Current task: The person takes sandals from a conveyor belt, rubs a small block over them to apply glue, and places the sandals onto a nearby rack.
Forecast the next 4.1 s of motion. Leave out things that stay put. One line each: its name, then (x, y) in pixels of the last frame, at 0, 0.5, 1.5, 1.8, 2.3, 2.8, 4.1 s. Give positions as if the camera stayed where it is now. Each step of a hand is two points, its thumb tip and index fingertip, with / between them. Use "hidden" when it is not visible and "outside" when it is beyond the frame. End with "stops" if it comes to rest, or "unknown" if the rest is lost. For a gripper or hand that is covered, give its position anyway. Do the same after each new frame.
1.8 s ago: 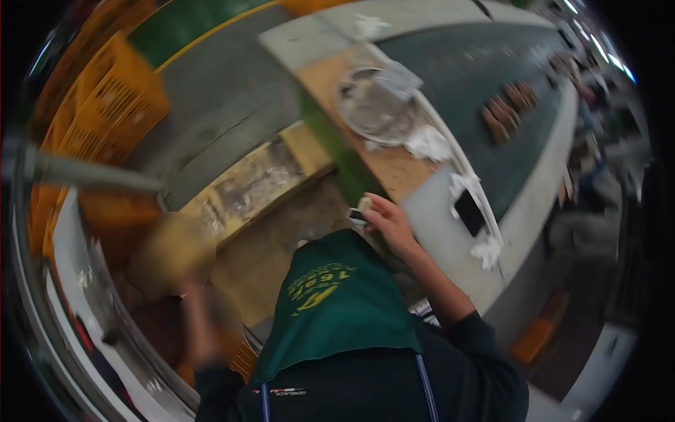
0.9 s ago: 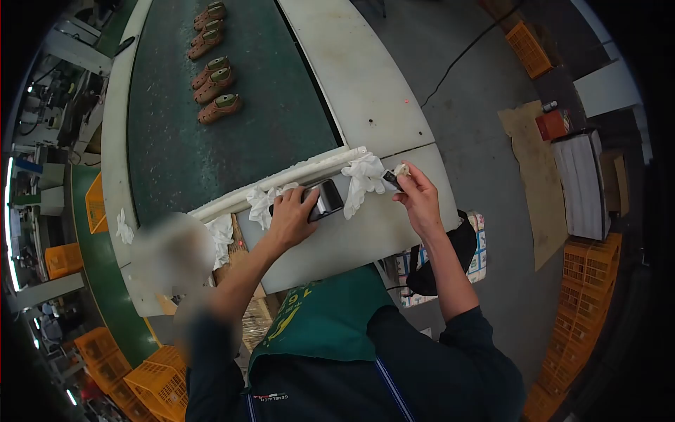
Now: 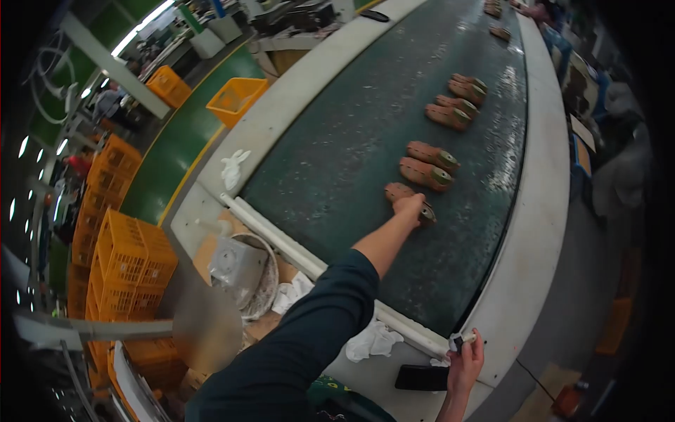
small black block with a wad of whitish cloth: (460, 341) (374, 327) (247, 301) (207, 297) (202, 304) (183, 322) (166, 342)
brown sandal on a green last: (409, 203) (289, 345) (186, 354) (184, 346) (194, 345) (191, 332) (179, 334)
left hand: (423, 198)/(409, 201) (297, 363)/(311, 334) (194, 354)/(180, 341) (190, 338)/(173, 328) (201, 335)/(184, 326) (198, 327)/(182, 313) (168, 316)/(190, 322)
right hand: (467, 343)/(472, 329) (376, 328)/(379, 312) (242, 303)/(251, 291) (206, 302)/(210, 279) (208, 312)/(202, 286) (189, 331)/(182, 305) (172, 348)/(161, 324)

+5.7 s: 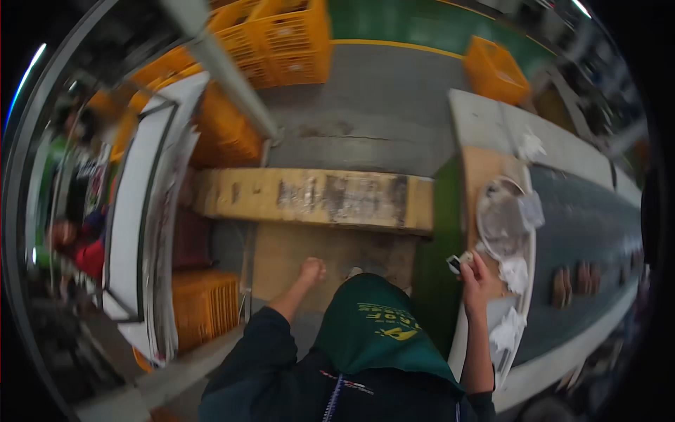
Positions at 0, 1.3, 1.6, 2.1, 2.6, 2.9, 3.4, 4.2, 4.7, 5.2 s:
small black block with a wad of whitish cloth: (459, 262) (537, 351) (548, 309) (574, 248) (583, 255) (579, 264) (580, 268) (576, 272) (573, 284) (586, 288)
brown sandal on a green last: (559, 288) (550, 292) (546, 264) (539, 255) (549, 261) (545, 266) (544, 255) (540, 270) (536, 260) (563, 252)
left hand: (318, 258)/(319, 261) (557, 296)/(554, 296) (549, 285)/(556, 270) (547, 258)/(570, 247) (557, 264)/(581, 255) (555, 266)/(578, 259) (551, 260)/(573, 250) (550, 287)/(548, 272) (564, 253)/(552, 258) (580, 250)/(573, 257)
right hand: (466, 267)/(471, 252) (539, 356)/(539, 353) (551, 313)/(552, 306) (576, 256)/(581, 241) (584, 263)/(589, 250) (581, 271)/(587, 256) (580, 278)/(587, 259) (574, 284)/(584, 265) (571, 294)/(581, 274) (582, 297)/(592, 282)

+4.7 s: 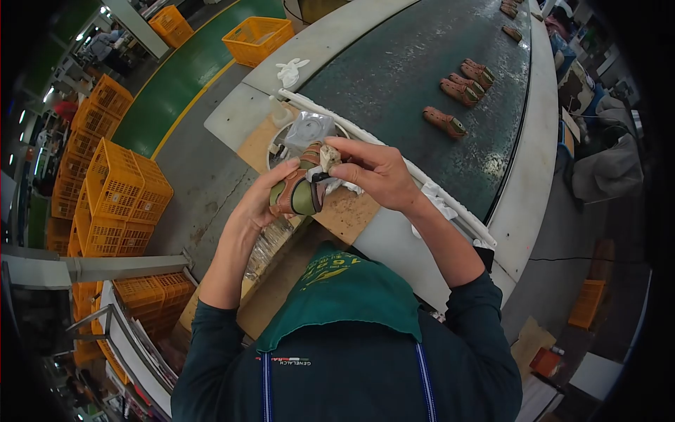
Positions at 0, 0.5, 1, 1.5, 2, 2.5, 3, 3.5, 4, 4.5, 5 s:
small black block with a wad of whitish cloth: (326, 167) (365, 135) (342, 142) (296, 212) (260, 253) (245, 270) (348, 217) (473, 216) (470, 197) (293, 173) (314, 177)
brown sandal on a green last: (301, 185) (307, 149) (316, 206) (288, 240) (234, 338) (196, 367) hidden hidden hidden hidden hidden
brown sandal on a green last: (444, 122) (444, 122) (444, 122) (444, 122) (444, 122) (444, 122) (444, 122) (427, 141) (424, 161) (282, 256) (278, 226)
left hand: (290, 157)/(308, 164) (288, 138)/(311, 141) (316, 204)/(311, 169) (291, 248)/(274, 219) (231, 340)/(235, 335) (199, 360)/(200, 364) (274, 237)/(276, 233) (450, 139)/(437, 151) (428, 146)/(434, 144) (274, 252)/(278, 244) (272, 231)/(265, 217)
right hand: (338, 175)/(327, 144) (374, 147)/(369, 117) (351, 145)/(345, 127) (307, 209)/(290, 186) (256, 253)/(255, 239) (240, 270)/(239, 257) (352, 218)/(353, 202) (478, 216)/(478, 209) (473, 196)/(473, 191) (300, 179)/(299, 166) (313, 174)/(320, 170)

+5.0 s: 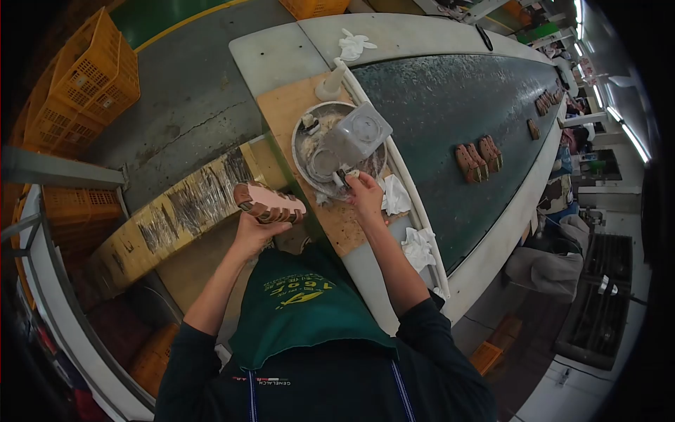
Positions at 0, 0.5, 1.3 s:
small black block with a wad of whitish cloth: (345, 177) (438, 180) (474, 204)
brown sandal on a green last: (269, 204) (368, 202) (391, 191)
left hand: (286, 225)/(280, 201) (388, 206)/(418, 182) (424, 205)/(455, 187)
right hand: (348, 176)/(351, 171) (447, 186)/(446, 166) (479, 214)/(484, 186)

